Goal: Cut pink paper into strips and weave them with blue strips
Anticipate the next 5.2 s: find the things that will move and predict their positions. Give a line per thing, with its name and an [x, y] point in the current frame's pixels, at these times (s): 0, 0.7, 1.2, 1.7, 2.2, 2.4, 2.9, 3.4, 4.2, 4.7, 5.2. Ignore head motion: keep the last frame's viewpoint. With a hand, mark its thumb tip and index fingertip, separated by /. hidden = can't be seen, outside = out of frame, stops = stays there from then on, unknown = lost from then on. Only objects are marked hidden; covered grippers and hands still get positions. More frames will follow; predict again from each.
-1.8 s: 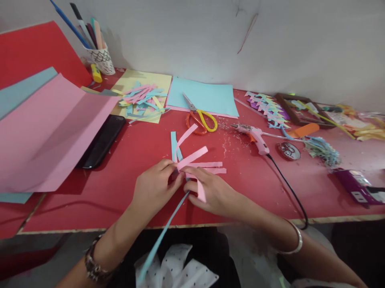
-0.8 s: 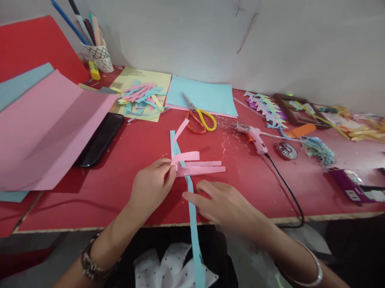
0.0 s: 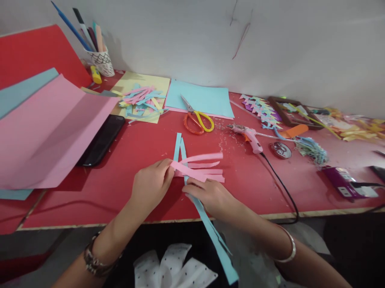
pink and blue woven paper strips: [189, 166] [187, 164] [184, 166] [182, 164] [180, 163] [180, 163] [180, 162] [182, 163] [181, 163] [181, 163] [188, 162]
long blue paper strip: [199, 204] [183, 175] [183, 156] [185, 158] [180, 151] [180, 152] [179, 156] [177, 152] [177, 151] [178, 149] [183, 149]
left hand: [168, 166]/[170, 169] [170, 165]/[171, 172] [168, 166]/[173, 171] [168, 167]/[173, 173] [169, 167]/[173, 174] [168, 167]/[173, 175] [173, 170]/[175, 171] [174, 173]/[176, 171] [173, 169]/[173, 165] [171, 174]/[174, 164] [183, 204]/[184, 174]
right hand: [192, 191]/[185, 196] [184, 181]/[181, 186] [190, 173]/[196, 173] [191, 184]/[190, 174] [183, 177]/[182, 171] [186, 177]/[182, 170] [186, 175]/[181, 170] [183, 174]/[179, 170] [180, 175]/[176, 169] [184, 172]/[181, 163] [210, 144]/[204, 144]

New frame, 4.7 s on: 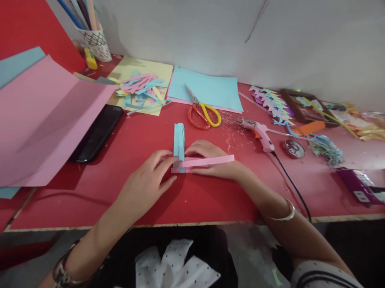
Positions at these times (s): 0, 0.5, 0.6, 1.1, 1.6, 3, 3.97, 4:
pink and blue woven paper strips: [185, 162] [192, 161] stops
long blue paper strip: [182, 146] [187, 145] stops
left hand: [173, 174]/[177, 162] [187, 207]/[188, 173] [190, 211]/[190, 172] [200, 199]/[192, 171] [199, 196]/[194, 170] [196, 192]/[194, 170] [193, 193]/[196, 176] [193, 193]/[196, 175]
right hand: [188, 172]/[185, 161] [218, 141]/[211, 141] [209, 149]/[203, 147] [218, 147]/[214, 144] [204, 161]/[199, 158] [216, 152]/[212, 157] [203, 167]/[204, 168] [202, 167]/[203, 169]

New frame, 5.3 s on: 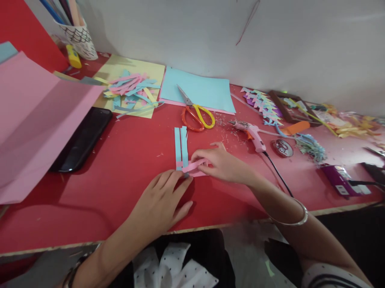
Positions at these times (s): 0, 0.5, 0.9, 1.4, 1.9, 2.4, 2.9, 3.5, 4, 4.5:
left hand: [188, 197]/[190, 179] [188, 195]/[190, 180] [187, 195]/[191, 181] [186, 195]/[187, 177] [186, 196]/[187, 176] [186, 196]/[188, 177] [182, 193]/[187, 168] [183, 211]/[187, 179] [187, 214]/[188, 178] [187, 214]/[187, 179]
right hand: [199, 164]/[193, 166] [203, 165]/[193, 168] [204, 162]/[194, 165] [197, 165]/[202, 169] [215, 161]/[224, 170] [221, 163]/[228, 170] [198, 182]/[190, 172] [196, 177]/[193, 173] [199, 176]/[201, 170] [192, 178]/[192, 177]

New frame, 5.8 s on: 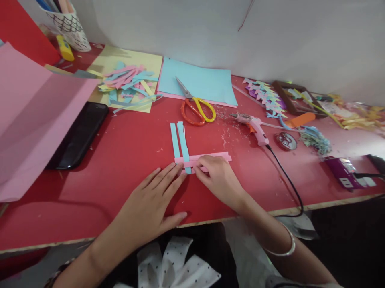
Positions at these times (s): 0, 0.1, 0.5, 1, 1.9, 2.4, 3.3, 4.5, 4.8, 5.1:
left hand: [187, 212]/[187, 173] [186, 210]/[186, 172] [177, 189]/[182, 167] [177, 171]/[181, 164] [184, 187]/[191, 176] stops
right hand: [198, 167]/[201, 175] [198, 167]/[201, 175] [197, 167]/[202, 174] [194, 168]/[199, 174] [205, 167]/[209, 172] [206, 166]/[209, 171] [193, 159]/[197, 169] [189, 160]/[196, 169] [189, 162]/[197, 170] [188, 164]/[197, 170]

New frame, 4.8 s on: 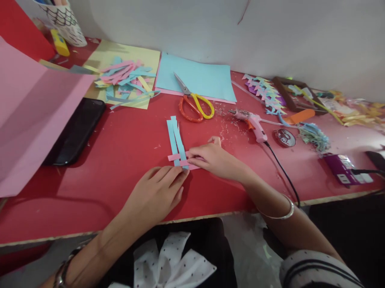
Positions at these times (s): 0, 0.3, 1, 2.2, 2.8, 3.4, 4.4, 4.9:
right hand: [187, 158]/[195, 166] [185, 160]/[195, 166] [189, 159]/[199, 165] [203, 151]/[197, 145] [189, 152]/[196, 158] [189, 152]/[197, 160] [201, 151]/[210, 158] [207, 156]/[202, 144]

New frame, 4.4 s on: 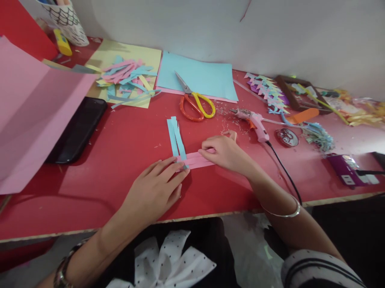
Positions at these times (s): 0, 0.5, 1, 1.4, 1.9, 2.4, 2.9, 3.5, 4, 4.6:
left hand: [178, 181]/[188, 172] [178, 181]/[188, 171] [178, 180]/[188, 171] [181, 178]/[188, 171] [178, 176]/[185, 168] [180, 167]/[182, 159] [186, 157]/[175, 162] [182, 150]/[171, 164] [179, 151]/[175, 161] [177, 151]/[177, 155]
right hand: [202, 150]/[211, 158] [207, 156]/[202, 143] [210, 179]/[209, 155] [213, 155]/[206, 149] [212, 147]/[209, 152] [207, 142]/[213, 150] [186, 151]/[191, 159] [202, 157]/[202, 150] [206, 142]/[206, 155] [214, 145]/[211, 146]

